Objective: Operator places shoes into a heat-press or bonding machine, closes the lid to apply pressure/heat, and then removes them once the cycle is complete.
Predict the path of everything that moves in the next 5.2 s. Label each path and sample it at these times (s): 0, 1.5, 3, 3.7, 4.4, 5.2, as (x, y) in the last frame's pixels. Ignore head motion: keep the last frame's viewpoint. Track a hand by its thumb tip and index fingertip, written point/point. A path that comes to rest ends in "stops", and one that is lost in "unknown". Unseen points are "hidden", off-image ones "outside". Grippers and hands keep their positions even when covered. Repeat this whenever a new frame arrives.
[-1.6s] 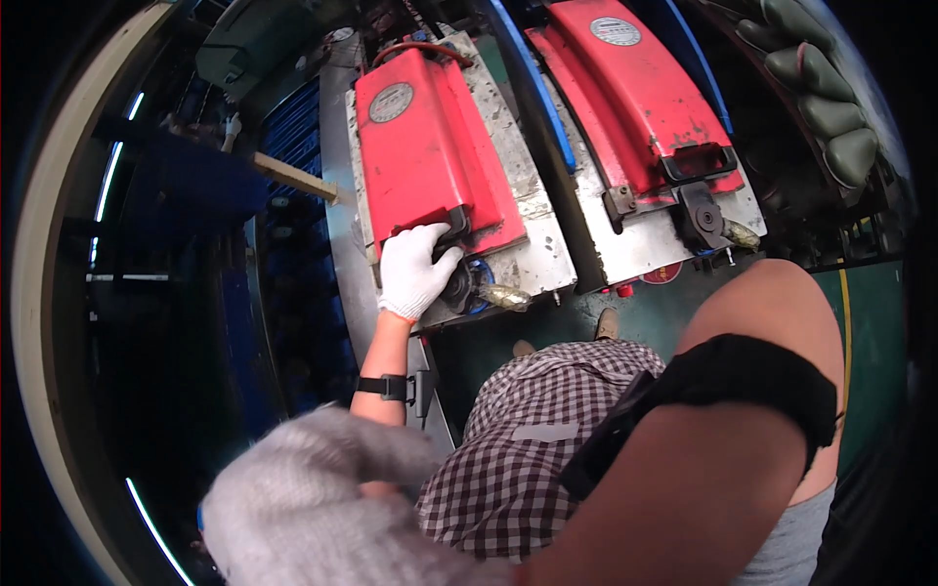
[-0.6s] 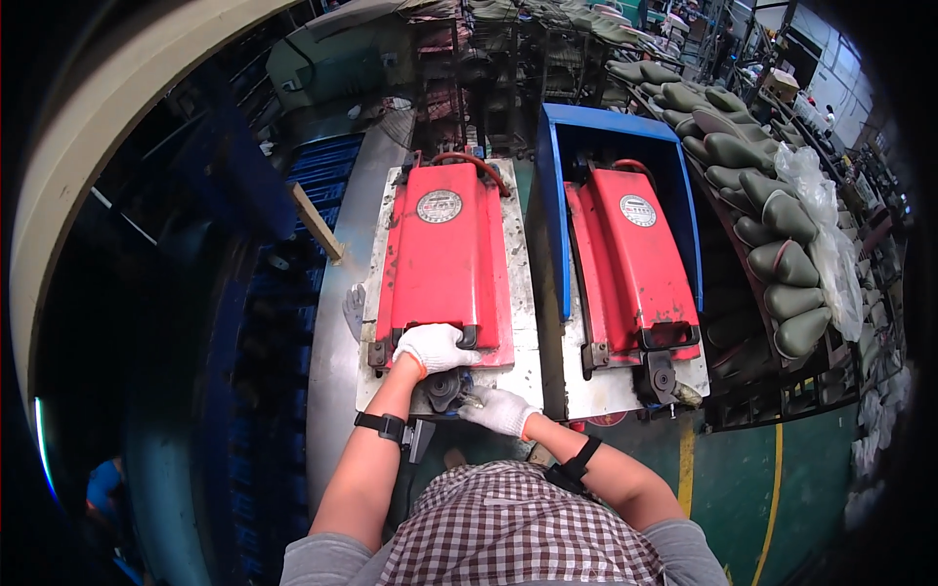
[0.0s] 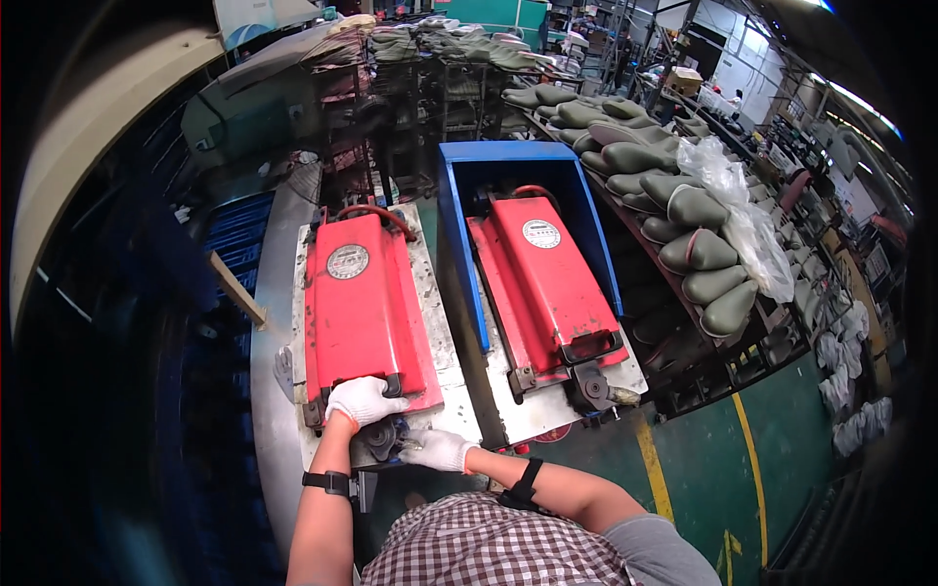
red press lid: (362, 312) (359, 313) (361, 312) (361, 316) (359, 315) (324, 253)
tape-wrapped locking lever: (412, 441) (414, 441) (442, 455) (413, 448) (380, 473) (365, 475)
left hand: (409, 406)/(386, 404) (412, 404)/(386, 404) (415, 404)/(384, 405) (411, 405)/(384, 401) (413, 401)/(386, 398) (324, 333)/(297, 272)
right hand: (401, 454)/(407, 439) (398, 455)/(408, 437) (302, 513)/(302, 481) (413, 461)/(430, 447) (366, 466)/(376, 494) (346, 369)/(374, 322)

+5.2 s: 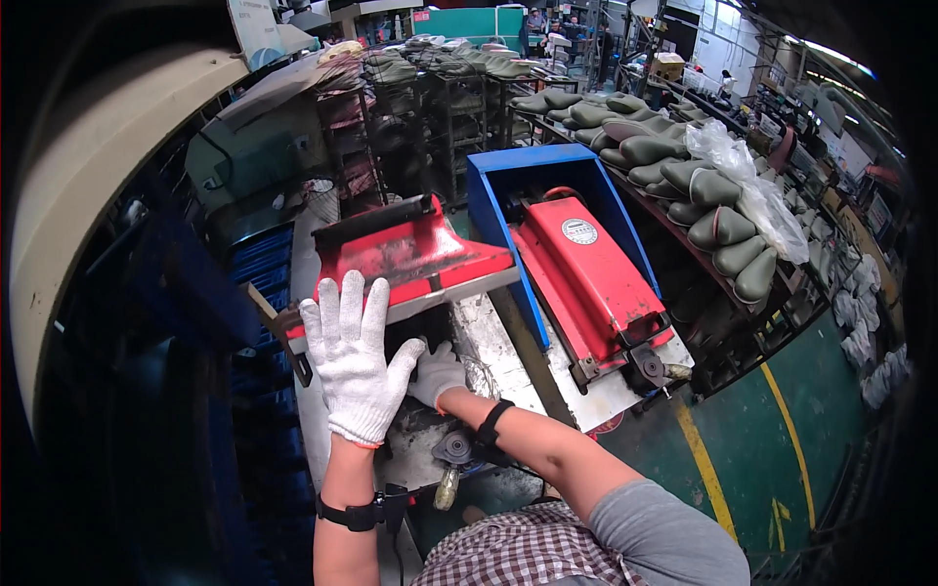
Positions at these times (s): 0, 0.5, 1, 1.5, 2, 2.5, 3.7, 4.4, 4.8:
red press lid: (403, 264) (378, 269) (378, 269) hidden hidden hidden (408, 327) (412, 339) (439, 328)
tape-wrapped locking lever: (447, 488) (447, 488) (447, 488) (447, 488) (447, 488) (447, 488) (447, 488) (454, 491) (506, 453)
black shoe on green last: hidden (412, 387) (326, 536) (269, 517) (257, 529) hidden hidden hidden hidden
black shoe on green last: hidden hidden hidden hidden outside (339, 526) (429, 369) hidden hidden
left hand: (408, 346)/(380, 285) (367, 443)/(378, 426) (307, 534)/(305, 531) (271, 534)/(261, 547) outside (342, 560)/(347, 526) (414, 280)/(405, 258) (470, 410)/(451, 410) (473, 402)/(457, 404)
right hand: (406, 387)/(428, 336) (432, 409)/(420, 403) (436, 445)/(431, 420) (449, 443)/(443, 433) (450, 441)/(444, 434) (401, 500)/(383, 464) (480, 380)/(483, 365) (449, 474)/(440, 485) (582, 410)/(579, 409)

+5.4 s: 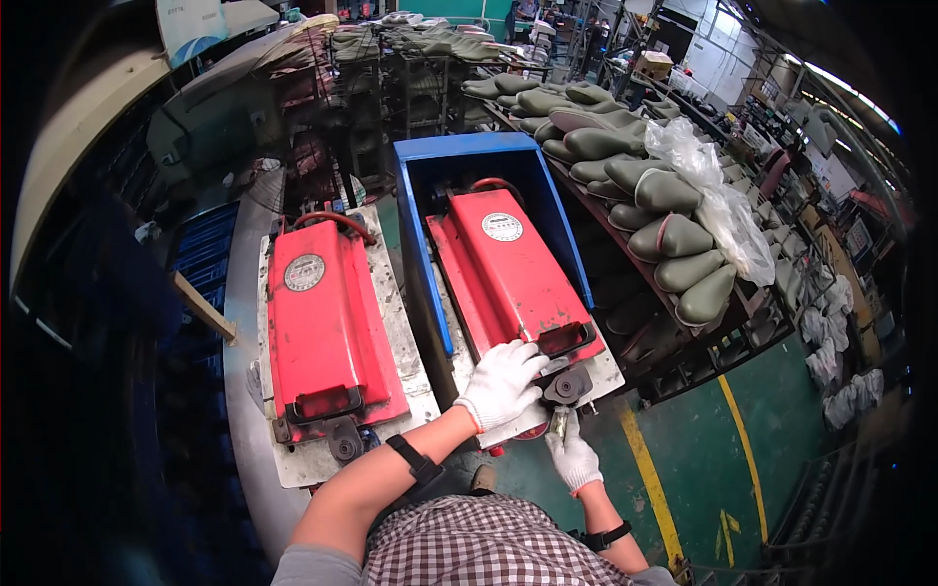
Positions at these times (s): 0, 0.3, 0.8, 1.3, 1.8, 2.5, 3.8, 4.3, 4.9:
red press lid: (513, 272) (526, 255) (558, 196) (552, 189) stops
black shoe on green last: hidden hidden (526, 314) (378, 380) (314, 522) (230, 520) stops
left hand: (535, 389)/(544, 357) (557, 345)/(571, 317) (541, 254)/(550, 209) (374, 420)/(376, 388) (316, 534)/(299, 526) (243, 523)/(226, 531) (321, 540)/(301, 544) outside outside
right hand: (550, 437)/(574, 412) (540, 380)/(547, 357) (534, 289)/(543, 275) (437, 412)/(421, 375) (430, 443)/(410, 430) (441, 442)/(418, 435) (460, 431)/(463, 414) (469, 424)/(472, 407) (479, 425)/(478, 407)

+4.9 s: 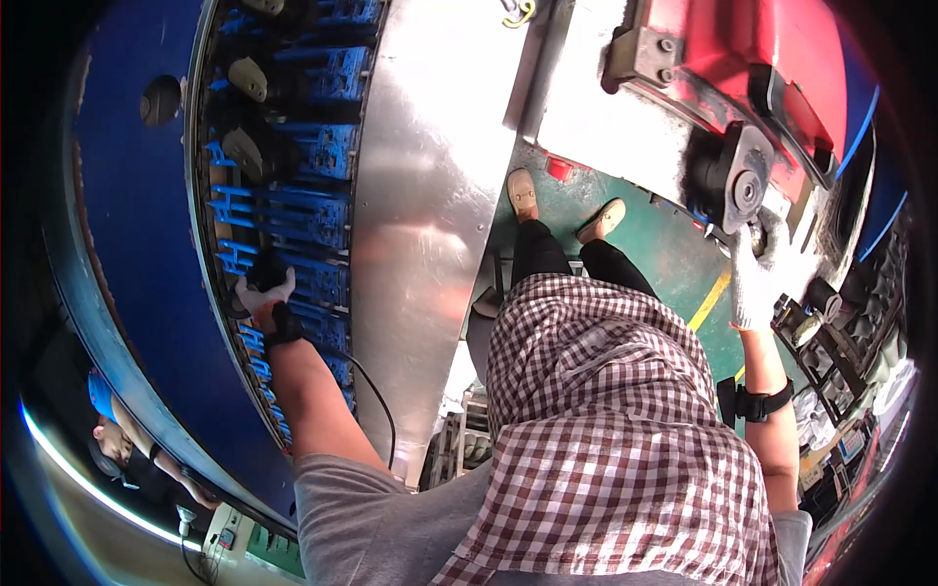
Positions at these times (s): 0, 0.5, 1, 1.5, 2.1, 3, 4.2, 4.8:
red press lid: (769, 51) (769, 51) (769, 51) (769, 51) (769, 51) (769, 51) outside outside
tape-wrapped locking lever: (756, 237) (756, 237) (756, 237) (756, 237) (756, 237) hidden (710, 199) (689, 188)
tape-wrapped locking lever: (808, 330) (808, 330) (808, 330) (808, 330) (808, 330) (819, 318) (803, 305) (803, 305)
black shoe on green last: (265, 272) (377, 243) (875, 238) (851, 148) (851, 187) hidden hidden hidden
left hand: (240, 274)/(252, 263) (378, 314)/(392, 239) (847, 286)/(828, 121) unknown
right hand: (739, 226)/(754, 207) (717, 226)/(727, 201) (825, 292)/(843, 220) (831, 140)/(852, 136) (865, 248)/(867, 241) (806, 313)/(800, 304) (611, 159)/(615, 138) (607, 155)/(609, 128)

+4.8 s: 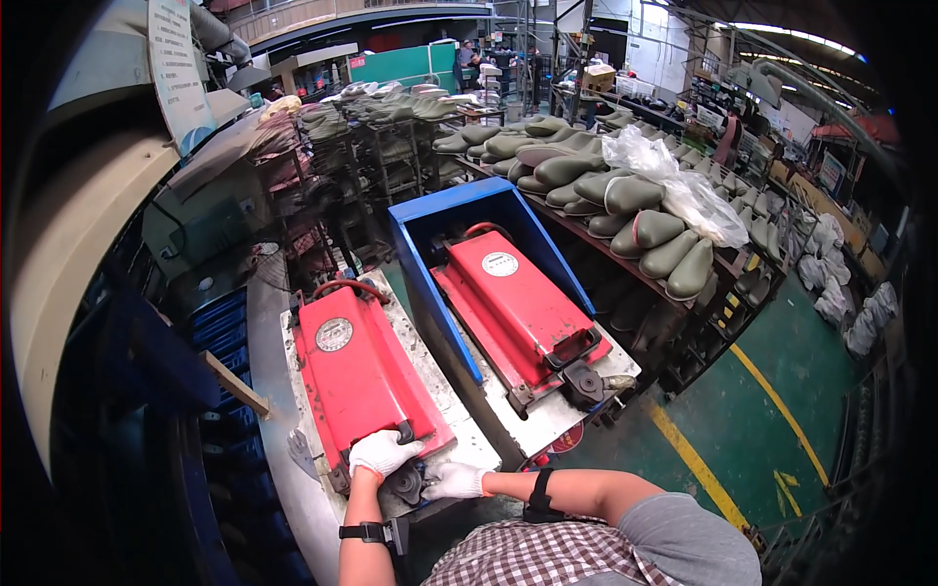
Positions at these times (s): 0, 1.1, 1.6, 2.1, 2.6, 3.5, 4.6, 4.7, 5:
red press lid: (361, 378) (356, 383) (354, 384) (352, 385) (351, 385) (345, 386) (313, 341) stops
tape-wrapped locking lever: (432, 482) (428, 486) (426, 486) (425, 487) (424, 487) (408, 520) (400, 526) stops
black shoe on green last: hidden hidden hidden hidden hidden hidden (354, 436) (347, 451) (302, 553)
left hand: (425, 448)/(400, 451) (424, 450)/(396, 455) (421, 450)/(396, 455) (421, 452)/(393, 458) (419, 453)/(392, 458) (419, 447)/(398, 449) (318, 502)/(309, 483) (316, 505)/(313, 489) (300, 569)/(304, 549)
right hand: (425, 495)/(426, 482) (419, 497)/(426, 494) (418, 499)/(426, 494) (413, 497)/(423, 498) (412, 495)/(424, 497) (396, 533)/(417, 548) (363, 417)/(355, 408) (361, 434)/(352, 422) (349, 541)/(328, 517)

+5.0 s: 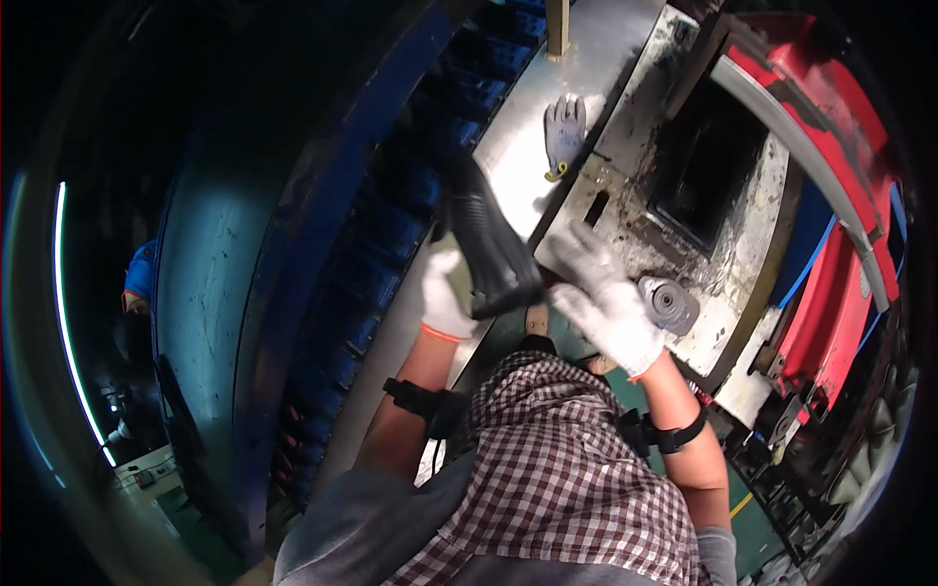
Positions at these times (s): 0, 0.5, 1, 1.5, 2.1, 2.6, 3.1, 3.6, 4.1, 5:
red press lid: (821, 132) (821, 132) (821, 132) (821, 132) (821, 132) (821, 132) (821, 132) (821, 132) (821, 132) (768, 158)
black shoe on green last: (487, 242) (362, 187) (356, 195) hidden hidden hidden hidden hidden hidden hidden
black shoe on green last: hidden hidden hidden hidden hidden hidden (320, 310) (532, 235) (701, 169) hidden
left hand: (453, 249)/(482, 227) (352, 194)/(339, 197) (412, 271)/(385, 260) (424, 282)/(394, 272) (411, 280)/(382, 275) (303, 302)/(311, 318) (312, 310)/(316, 303) (489, 305)/(511, 266) (727, 152)/outside (773, 280)/(752, 248)
right hand: (564, 294)/(571, 241) (649, 290)/(648, 269) (651, 288)/(650, 269) (647, 285)/(651, 268) (642, 284)/(651, 267) (653, 288)/(651, 270) (651, 287)/(650, 271) (540, 303)/(581, 220) (692, 153)/(726, 137) (627, 353)/(621, 341)

